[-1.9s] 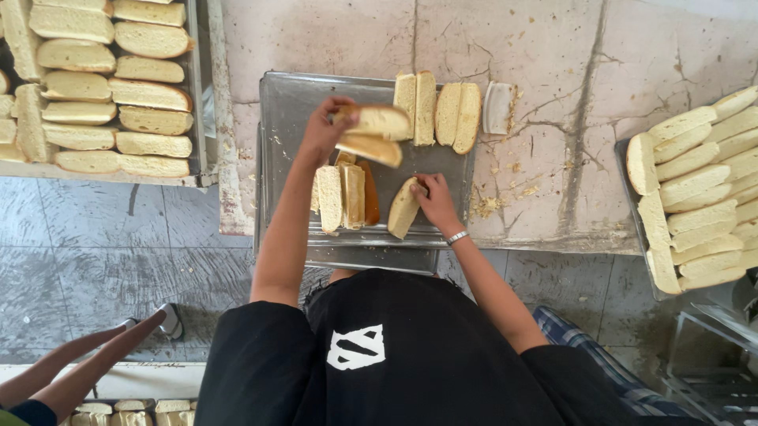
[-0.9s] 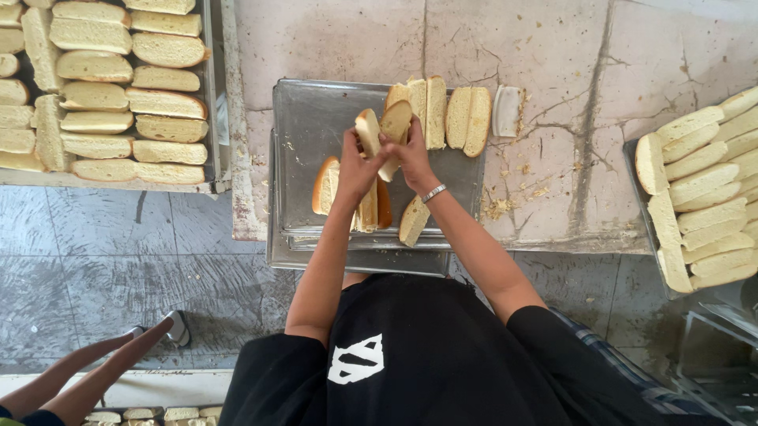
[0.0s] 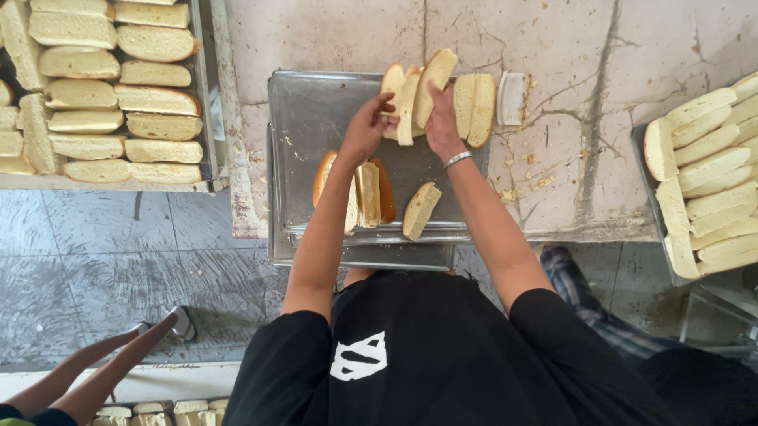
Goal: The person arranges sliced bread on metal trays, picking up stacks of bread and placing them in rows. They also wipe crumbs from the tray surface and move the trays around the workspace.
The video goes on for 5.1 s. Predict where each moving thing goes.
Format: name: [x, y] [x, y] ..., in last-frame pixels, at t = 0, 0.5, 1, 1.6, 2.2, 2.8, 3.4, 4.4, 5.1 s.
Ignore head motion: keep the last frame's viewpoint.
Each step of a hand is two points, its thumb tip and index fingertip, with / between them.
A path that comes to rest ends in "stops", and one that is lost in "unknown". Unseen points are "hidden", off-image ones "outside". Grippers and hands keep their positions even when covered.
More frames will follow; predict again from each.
rounded bread slice: [392, 95] [393, 99] [357, 94] [373, 92] [386, 94] stops
narrow bread slice: [409, 106] [415, 92] [396, 93] [405, 99] stops
long bread slice: [435, 85] [428, 106] [417, 63] [423, 93] [351, 95] [368, 91] stops
blunt-ended bread slice: [420, 211] [420, 211] [420, 211] [420, 211] [416, 213] [405, 141] [324, 102] hidden [358, 79]
bunch of pale bread slices: [353, 201] [353, 201] [353, 201] [353, 201] [353, 201] [353, 201] [338, 198] [282, 100] [286, 101]
left hand: [391, 121]/[395, 98] [390, 114]/[368, 89] [357, 108]/[345, 95] [378, 106]/[367, 92] [351, 111]/[337, 98] [403, 157]/[393, 138] [342, 157]/[326, 135] [277, 78]/[263, 65] [261, 71]/[252, 62]
right hand: [425, 89]/[429, 77] [426, 102]/[459, 85] [383, 88]/[426, 62] [415, 100]/[421, 91] [427, 218]/[415, 184] [412, 163]/[419, 153] [365, 189]/[383, 159] [310, 89]/[302, 66] [315, 113]/[328, 72]

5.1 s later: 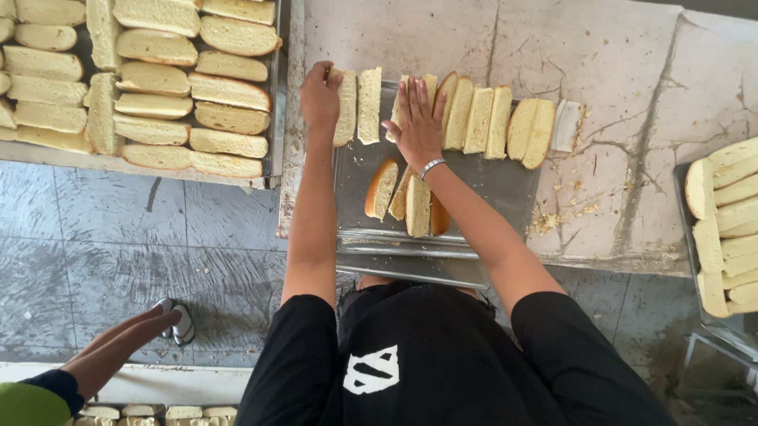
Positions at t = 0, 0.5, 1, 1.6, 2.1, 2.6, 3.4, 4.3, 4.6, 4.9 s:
blunt-ended bread slice: [428, 92] [428, 93] [427, 106] [427, 106] [427, 106] [425, 95] hidden [419, 108] stops
bunch of pale bread slices: [358, 106] [367, 108] stops
brown-crusted bread slice: [438, 214] [438, 214] [438, 214] [490, 191] [528, 198] [532, 196] [533, 186] stops
thick bread slice: [418, 206] [418, 206] [418, 206] [421, 187] [507, 184] stops
thin golden bread slice: [400, 195] [400, 195] [400, 195] [400, 195] [400, 195] [400, 195] [400, 195] [480, 191] [490, 185] [489, 182]
left hand: [339, 76]/[331, 66] [350, 80]/[341, 70] [372, 126]/[360, 115] [429, 214]/[419, 178] [501, 209]/[497, 200] [439, 121]/[437, 111] [436, 83]/[439, 68] [475, 183]/[466, 169] [479, 179]/[473, 168] [395, 186]/[378, 168]
right hand: [383, 121]/[400, 83] [384, 123]/[398, 84] [399, 139]/[409, 108] [471, 202]/[490, 197] [511, 199]/[528, 190] [529, 206]/[539, 198] [530, 232]/[536, 228] [499, 199]/[511, 174] stops

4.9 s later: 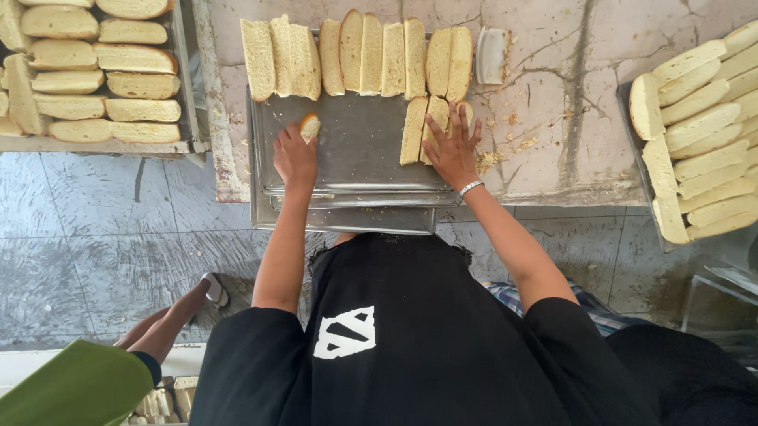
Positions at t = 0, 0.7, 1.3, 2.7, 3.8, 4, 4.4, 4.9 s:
orange-edged bread slice: [307, 130] [397, 122] [370, 157] hidden hidden hidden hidden hidden
left hand: [317, 140]/[296, 122] [406, 139]/[385, 117] [303, 254]/[286, 248] outside outside outside outside unknown
right hand: [424, 143]/[427, 116] [415, 151]/[418, 122] [351, 223]/[349, 194] outside outside outside outside outside

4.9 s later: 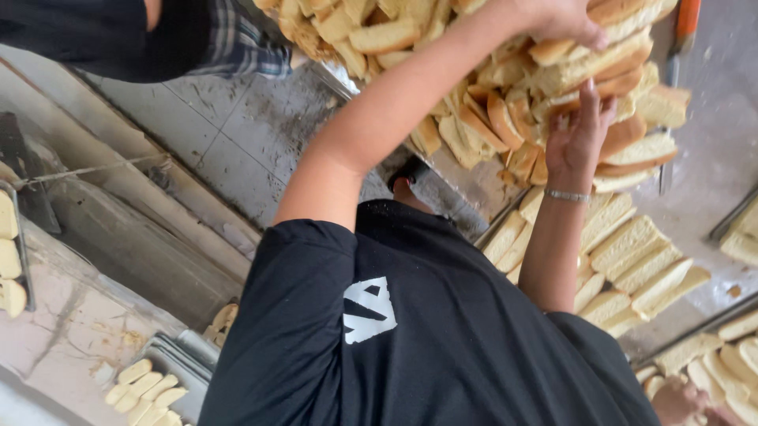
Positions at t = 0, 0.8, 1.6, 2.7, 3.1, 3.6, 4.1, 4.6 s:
large stack of sliced rolls: [592, 53] [602, 31] [618, 44] [677, 96] [655, 135] [644, 164] [689, 54] [662, 51]
right hand: [589, 88]/[613, 82] [574, 79]/[608, 76] [633, 96]/[610, 74] [673, 137]/[644, 86] [670, 193]/[649, 99] [629, 214]/[629, 129] [677, 91]/[661, 39] [648, 81]/[637, 49]

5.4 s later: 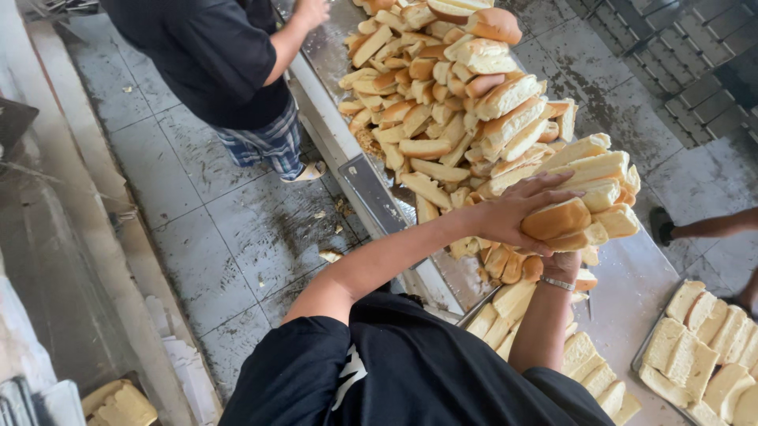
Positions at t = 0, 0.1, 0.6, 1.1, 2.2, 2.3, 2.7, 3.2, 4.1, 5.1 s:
large stack of sliced rolls: [580, 199] [563, 211] [442, 308] [428, 327] [446, 363] [445, 369] [460, 398] [315, 371] outside outside
left hand: [547, 258]/[577, 194] [529, 276]/[556, 210] [401, 402]/[415, 327] outside/[391, 361] outside/[403, 417] outside/[403, 423] outside outside outside outside
right hand: [572, 214]/[562, 190] [555, 227]/[546, 199] [440, 329]/[444, 285] [421, 359]/[435, 306] [437, 394]/[437, 344] [435, 401]/[435, 348] outside/[444, 377] [323, 415]/[313, 358] outside outside

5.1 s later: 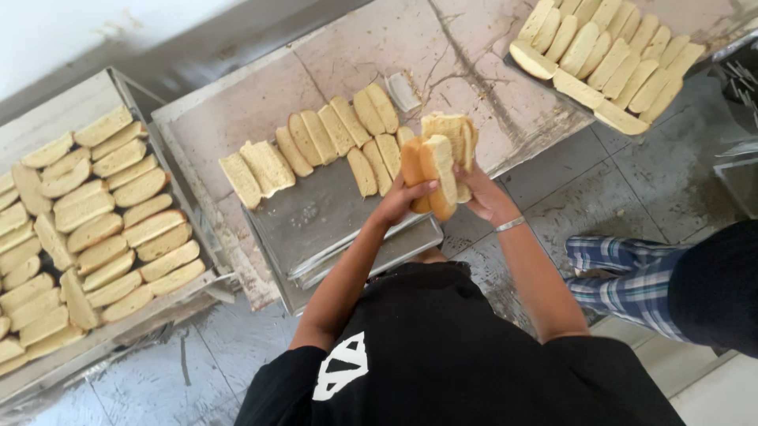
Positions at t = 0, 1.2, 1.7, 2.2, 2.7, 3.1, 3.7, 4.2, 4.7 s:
large stack of sliced rolls: [438, 163] [461, 108] [460, 101] [460, 101] [460, 101] [460, 101] [460, 101] [466, 95] [456, 94]
left hand: [434, 184]/[431, 159] [440, 117]/[421, 114] [349, 181]/[315, 176] [334, 191]/[323, 190] [333, 188]/[322, 186] [332, 191]/[325, 190] [332, 189]/[319, 188] [426, 99]/[405, 89] [412, 110]/[395, 114]
right hand: [456, 162]/[447, 148] [456, 120]/[469, 95] [392, 158]/[386, 143] [362, 193]/[353, 175] [352, 188]/[346, 169] [350, 191]/[345, 167] [366, 176]/[361, 149] [435, 122]/[440, 87] [436, 104]/[441, 80]

